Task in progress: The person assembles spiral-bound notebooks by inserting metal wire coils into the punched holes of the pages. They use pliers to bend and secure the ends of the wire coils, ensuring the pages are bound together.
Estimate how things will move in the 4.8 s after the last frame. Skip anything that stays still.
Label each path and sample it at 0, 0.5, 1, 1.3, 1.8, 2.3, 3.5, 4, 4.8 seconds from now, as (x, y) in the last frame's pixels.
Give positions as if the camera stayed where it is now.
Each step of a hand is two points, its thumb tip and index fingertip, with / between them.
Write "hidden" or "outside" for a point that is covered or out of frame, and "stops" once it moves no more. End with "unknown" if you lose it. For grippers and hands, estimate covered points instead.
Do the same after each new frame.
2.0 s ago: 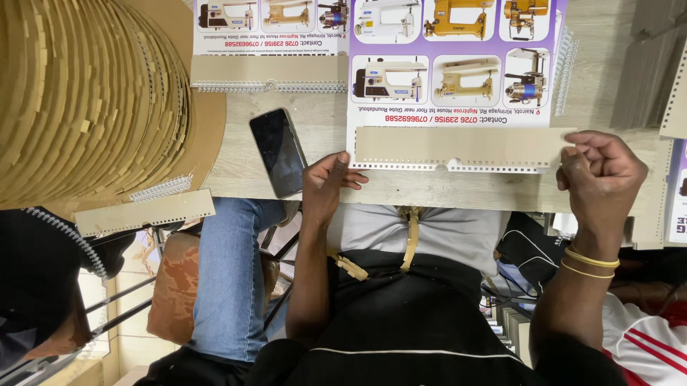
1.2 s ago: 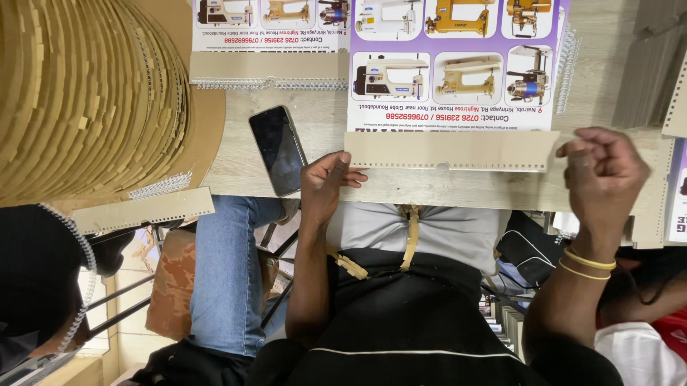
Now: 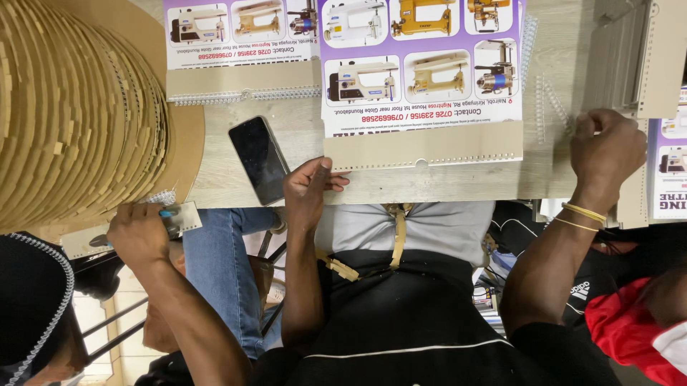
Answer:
purple sewing-machine calendar pages: (422, 73) (422, 74) (424, 71) (421, 72) (421, 72) (425, 72) (419, 72) (405, 75) (406, 80)
punched cardboard strip: (423, 147) (425, 147) (431, 144) (430, 145) (432, 142) (435, 143) (427, 146) (406, 151) (406, 153)
white wire binding coil: (554, 100) (551, 104) (382, 177) (368, 169) (386, 165) (388, 165) (377, 167) (357, 167) (357, 170)
white wire binding coil: hidden hidden (545, 114) (545, 114) (545, 114) (545, 114) (545, 114) (551, 99) (444, 172)
left hand: (328, 161)/(338, 161) (328, 162)/(337, 159) (335, 161)/(344, 160) (336, 161)/(344, 159) (350, 169)/(347, 157) (348, 166)/(348, 160) (380, 168)/(387, 180) (359, 161)/(372, 177) (402, 158)/(410, 179)
right hand: (586, 118)/(584, 116) (553, 121)/(555, 125) (396, 176)/(380, 171) (368, 173)/(351, 176) (360, 201)/(365, 200) (389, 160)/(391, 180) (393, 178)/(401, 199) (553, 109)/(554, 104) (436, 174)/(428, 176)

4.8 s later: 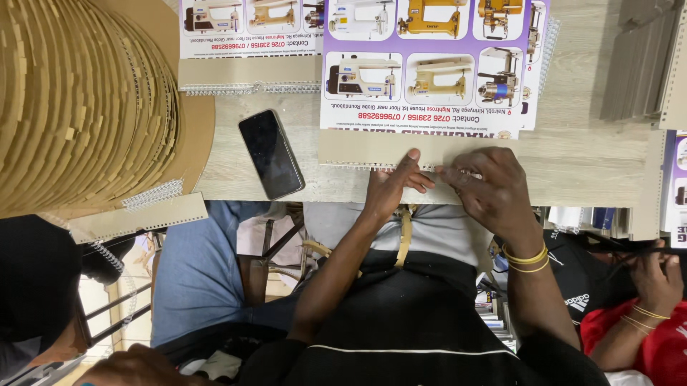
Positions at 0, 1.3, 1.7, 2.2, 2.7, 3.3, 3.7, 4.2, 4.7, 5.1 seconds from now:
purple sewing-machine calendar pages: (423, 75) (419, 71) (418, 72) (415, 74) (417, 80) (317, 59) (236, 15) (244, 3) (253, 13) (253, 13)
punched cardboard strip: (419, 150) (414, 151) (414, 150) (409, 150) (413, 156) (315, 144) (231, 85) (240, 70) (251, 74) (251, 74)
white wire binding coil: (367, 165) (367, 166) (363, 164) (359, 164) (364, 171) (265, 162) (193, 101) (205, 85) (213, 91) (213, 91)
white wire binding coil: (456, 172) (460, 169) (459, 168) (455, 169) (459, 176) (368, 165) (280, 98) (287, 81) (291, 91) (291, 91)
left hand: (413, 156)/(421, 177) (425, 164)/(408, 191) (432, 159)/(409, 190) (425, 164)/(414, 185) (426, 170)/(409, 198) (247, 160)/(259, 165) (180, 96)/(190, 93) (188, 68)/(202, 80) (242, 83)/(228, 69) (465, 150)/(480, 104)
right hand: (448, 174)/(440, 175) (442, 166)/(437, 181) (445, 163)/(447, 189) (490, 161)/(487, 171) (501, 168)/(467, 191) (368, 159)/(351, 182) (278, 96)/(255, 119) (286, 73)/(266, 92) (291, 94)/(289, 95) (347, 213)/(329, 209)

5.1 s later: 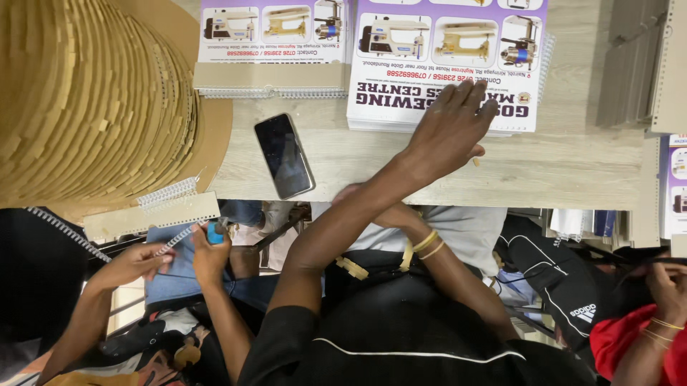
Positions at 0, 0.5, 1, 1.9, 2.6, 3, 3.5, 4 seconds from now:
purple sewing-machine calendar pages: (447, 47) (447, 47) (452, 30) (448, 21) (446, 25) (444, 25) stops
left hand: (478, 148)/(493, 102) (511, 99)/(505, 93) (503, 87)/(501, 91) (517, 49)/(503, 29) (493, 55)/(513, 23) (504, 47)/(502, 27) (500, 47)/(492, 24) (504, 40)/(505, 27)
right hand: (361, 210)/(342, 207) (544, 126)/(520, 156) (533, 106)/(544, 143) (481, 123)/(491, 142) (488, 124)/(501, 143) stops

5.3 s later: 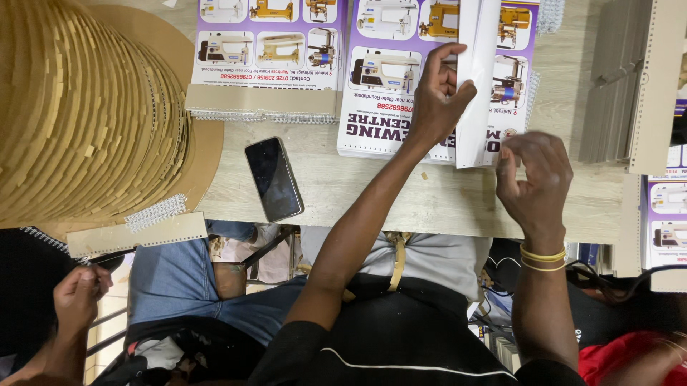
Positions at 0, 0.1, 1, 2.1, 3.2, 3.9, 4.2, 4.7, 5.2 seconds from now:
purple sewing-machine calendar pages: (423, 66) (423, 64) (435, 77) (444, 102) (442, 106) (442, 105) (441, 105) (442, 104) (432, 105)
punched cardboard strip: hidden hidden hidden hidden hidden (449, 177) (440, 180) (440, 178) (429, 181)
left hand: (469, 86)/(463, 49) (468, 85)/(450, 39) (375, 69)/(366, 56) (333, 161)/(360, 185) (359, 171)/(364, 184) (347, 171)/(341, 195) (350, 178)/(356, 172) (351, 179)/(354, 174) (339, 180)/(343, 176)
right hand: (508, 145)/(503, 147) (498, 154)/(491, 127) (418, 178)/(434, 139) (473, 181)/(452, 202) outside/(683, 150) (501, 212)/(500, 168) (491, 208)/(488, 167) (561, 124)/(563, 111) (524, 96)/(550, 113)

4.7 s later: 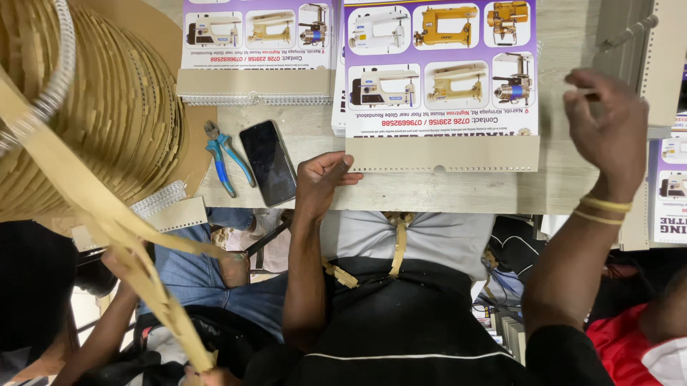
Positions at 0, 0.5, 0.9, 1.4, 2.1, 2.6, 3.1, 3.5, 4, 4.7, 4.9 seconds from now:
purple sewing-machine calendar pages: (441, 75) (431, 77) (430, 74) (429, 76) (430, 75) (426, 80) (437, 80) (447, 82) (451, 78) stops
punched cardboard strip: (441, 153) (431, 158) (431, 155) (429, 154) (429, 154) (423, 159) (440, 155) (452, 154) (460, 154) stops
bunch of white wire coils: (541, 60) (541, 60) (537, 58) (559, 65) (545, 71) stops
white wire binding coil: hidden hidden hidden hidden hidden (572, 53) (618, 31) (389, 171) (377, 175) (409, 170) (409, 169)
left hand: (349, 159)/(352, 154) (338, 160)/(342, 156) (339, 159)/(342, 154) (338, 159)/(340, 154) (337, 156)/(340, 153) (333, 160)/(335, 157) (347, 161)/(352, 158) (357, 161)/(364, 159) (365, 161)/(370, 158) (373, 171)/(367, 154) (369, 169)/(366, 154)
right hand: (567, 88)/(568, 76) (526, 65)/(554, 81) (518, 74)/(543, 73) (553, 68)/(565, 55) (616, 59)/(604, 43) (564, 76)/(556, 84) (610, 31)/(611, 11) (421, 171)/(395, 160) (380, 176)/(381, 172) (392, 181)/(387, 187) (397, 167)/(396, 183)

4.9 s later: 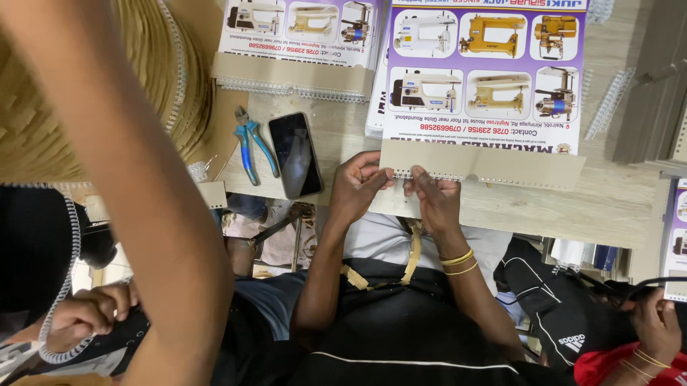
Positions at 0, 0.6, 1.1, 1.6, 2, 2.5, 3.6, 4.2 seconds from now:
purple sewing-machine calendar pages: (484, 86) (480, 85) (480, 87) (468, 91) (458, 91) (459, 93) (459, 104) (459, 97)
punched cardboard strip: (482, 164) (476, 162) (476, 160) (460, 165) (443, 167) stops
white wire binding coil: (429, 176) (428, 174) (426, 172) (409, 178) (393, 175) stops
white wire binding coil: hidden hidden hidden hidden (616, 92) (618, 78) (479, 188) (491, 192)
left hand: (391, 170)/(389, 155) (391, 167)/(392, 171) (393, 163)/(391, 164) (411, 175)/(411, 175) (408, 164)/(414, 181) (400, 168)/(408, 189) (444, 170)/(452, 192) (452, 191)/(442, 200)
right hand: (417, 172)/(414, 188) (458, 171)/(460, 176) (450, 163)/(446, 182) (447, 166)/(422, 200) (605, 108)/(600, 104) (598, 95)/(603, 103) (481, 189)/(464, 187) (476, 189)/(473, 198)

